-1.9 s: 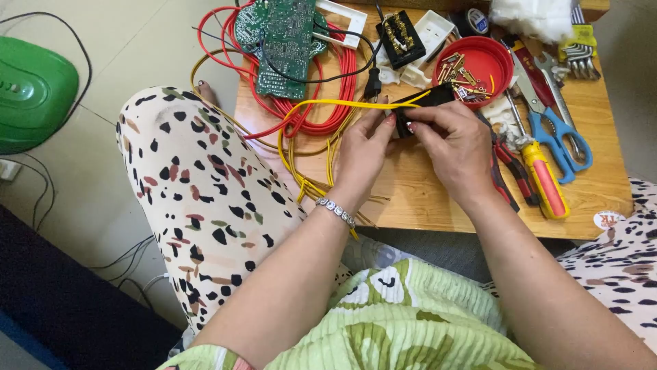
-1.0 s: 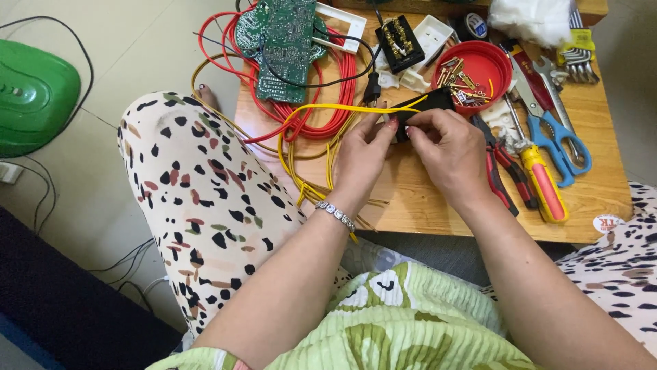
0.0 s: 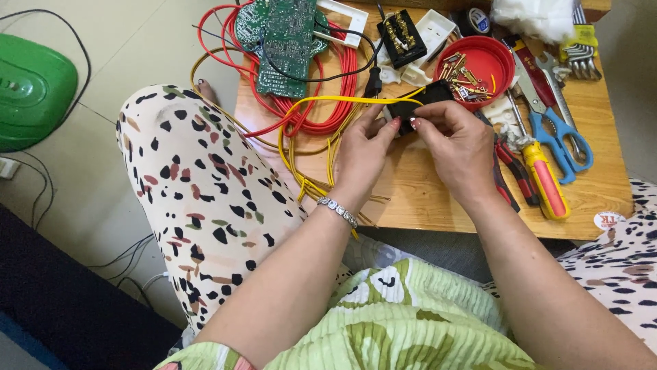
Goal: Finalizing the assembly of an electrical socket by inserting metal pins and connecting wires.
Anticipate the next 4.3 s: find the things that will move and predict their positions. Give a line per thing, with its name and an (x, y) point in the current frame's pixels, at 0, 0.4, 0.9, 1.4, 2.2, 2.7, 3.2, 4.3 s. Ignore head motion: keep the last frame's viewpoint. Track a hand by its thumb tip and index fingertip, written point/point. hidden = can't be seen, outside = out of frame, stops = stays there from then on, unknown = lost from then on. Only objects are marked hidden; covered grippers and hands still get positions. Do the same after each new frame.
right hand: (423, 125)/(418, 115) (413, 128)/(415, 117) (414, 128)/(414, 117) (414, 125)/(413, 113) (415, 121)/(411, 114) (415, 119)/(414, 111) (416, 116)/(422, 115) (443, 106)/(428, 120)

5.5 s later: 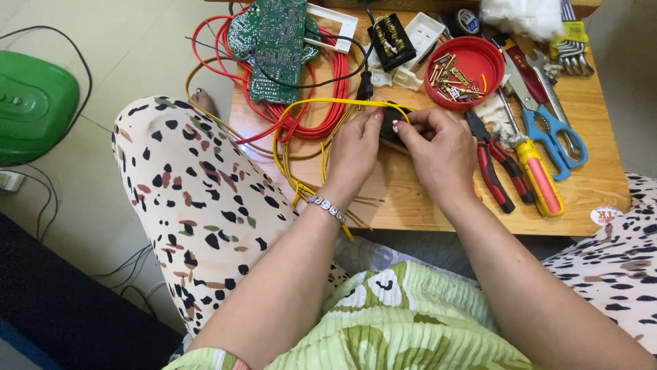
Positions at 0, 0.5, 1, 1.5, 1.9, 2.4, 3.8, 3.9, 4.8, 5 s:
cream socket block with black back: (398, 128) (394, 127) (393, 127) (394, 126) (394, 126) (393, 125) (399, 124) (398, 123) (381, 128) (389, 114)
yellow wire with split end: (303, 102) (300, 100) (300, 101) (300, 102) (299, 102) (298, 103) (287, 101) stops
left hand: (379, 113)/(384, 108) (380, 115)/(383, 112) (378, 118)/(384, 115) (378, 117)/(384, 111) (381, 115)/(384, 110) (379, 118)/(383, 110) (365, 109)/(361, 91) (363, 109)/(353, 98) (366, 104)/(357, 88) (379, 97)/(354, 79)
right hand: (399, 131)/(409, 125) (398, 126)/(406, 125) (397, 126)/(406, 126) (401, 124)/(411, 126) (395, 120)/(411, 129) (399, 124)/(411, 126) (419, 113)/(420, 111) (417, 111)/(418, 110) (386, 147)/(385, 137) (397, 134)/(403, 122)

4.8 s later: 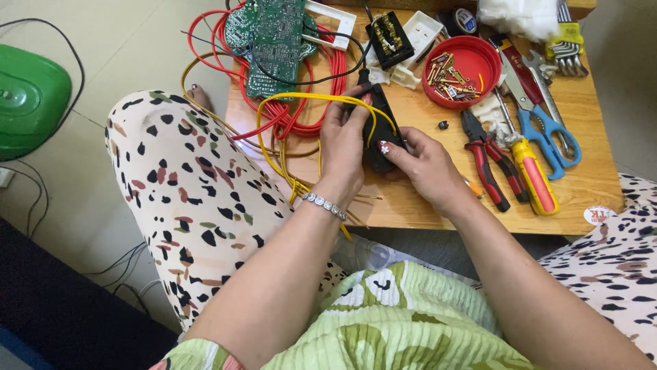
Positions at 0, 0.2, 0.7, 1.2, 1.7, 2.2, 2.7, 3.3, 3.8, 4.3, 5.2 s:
cream socket block with black back: (380, 127) (388, 113) (387, 116) (392, 124) stops
yellow wire with split end: (285, 95) (287, 96) (267, 111) (265, 110) (266, 111) (266, 110) (265, 112) (265, 113) (265, 114) (265, 115) (266, 109)
left hand: (365, 104)/(356, 87) (378, 97)/(353, 78) (335, 86)/(359, 87) (342, 96)/(363, 90) (345, 95)/(365, 88) (344, 96)/(365, 89) (343, 97)/(365, 91) (347, 97)/(367, 90) (347, 97)/(367, 91) (348, 97)/(367, 92) (340, 98)/(370, 90)
right hand: (384, 147)/(384, 137) (396, 133)/(402, 121) (386, 150)/(399, 111) (387, 149)/(422, 93) (384, 152)/(427, 97) (386, 149)/(425, 97) (384, 151)/(422, 100) (383, 151)/(421, 103) (384, 152)/(419, 107) stops

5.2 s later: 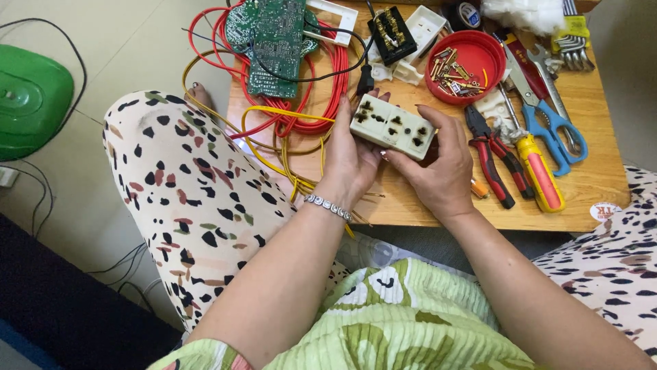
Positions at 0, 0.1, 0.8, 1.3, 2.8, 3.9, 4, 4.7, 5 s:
cream socket block with black back: (392, 126) (392, 127) (400, 122) (406, 115) (392, 123) (397, 122) (397, 122) (398, 122) (399, 114)
yellow wire with split end: (265, 108) (265, 108) (270, 108) (272, 106) (272, 104) (274, 101) (275, 102) (275, 101) (273, 96)
left hand: (339, 96)/(369, 88) (340, 95)/(371, 88) (345, 86)/(368, 97) (357, 86)/(381, 95) (367, 97)/(380, 104) (378, 98)/(383, 113) (376, 97)/(382, 112) (377, 97)/(382, 107) (366, 95)/(379, 104)
right hand: (383, 154)/(422, 107) (383, 153)/(422, 107) (388, 148)/(427, 112) (390, 144)/(431, 115) (370, 170)/(406, 104) (374, 164)/(412, 108) (374, 165)/(412, 106) (374, 165)/(413, 107) (390, 147)/(416, 109)

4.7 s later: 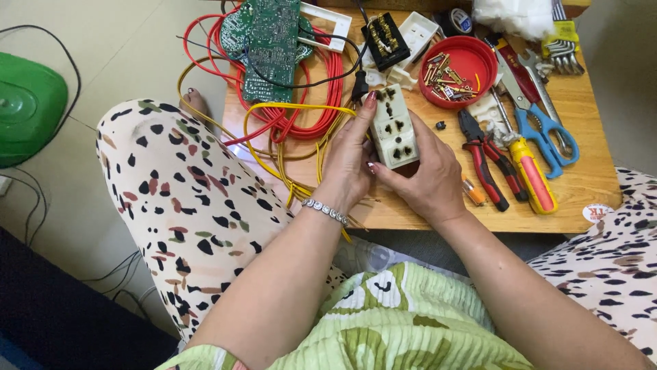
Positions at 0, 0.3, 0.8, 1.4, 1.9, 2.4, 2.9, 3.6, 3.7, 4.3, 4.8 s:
cream socket block with black back: (393, 125) (395, 117) (393, 121) (384, 126) (400, 111) (391, 119) stops
yellow wire with split end: (271, 105) (269, 101) (269, 108) (269, 112) (282, 94) (281, 96) stops
left hand: (372, 101)/(378, 111) (361, 99)/(375, 108) (376, 116)/(378, 119) (346, 106)/(366, 111) (368, 99)/(367, 103) (387, 104)/(371, 99) (388, 106)/(378, 95) (390, 107)/(379, 99) (391, 107)/(379, 99) (394, 107)/(378, 100) (399, 108)/(383, 98)
right hand: (370, 169)/(409, 110) (386, 150)/(411, 112) (387, 154)/(416, 118) (389, 160)/(408, 110) (391, 148)/(424, 114) (382, 157)/(412, 115) (382, 153)/(415, 111) (383, 155)/(415, 112) (384, 155)/(416, 113) (379, 157)/(411, 122) (380, 158)/(411, 126)

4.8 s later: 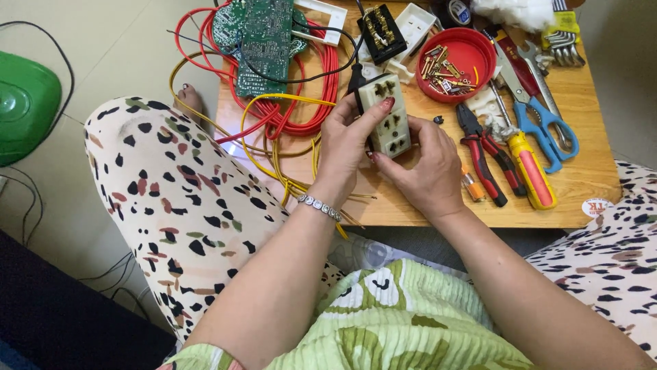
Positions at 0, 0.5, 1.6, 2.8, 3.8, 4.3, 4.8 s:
cream socket block with black back: (384, 116) (387, 117) (396, 108) (393, 113) (393, 111) (386, 117) (392, 113)
left hand: (392, 105)/(377, 96) (400, 108)/(385, 95) (362, 95)/(368, 99) (363, 89)/(367, 100) (388, 97)/(379, 93) (374, 97)/(367, 103) (386, 96)/(370, 94)
right hand: (374, 156)/(405, 124) (371, 158)/(408, 130) (393, 142)/(438, 96) (391, 150)/(423, 100) (385, 146)/(418, 107) (382, 152)/(409, 116) (388, 146)/(418, 122)

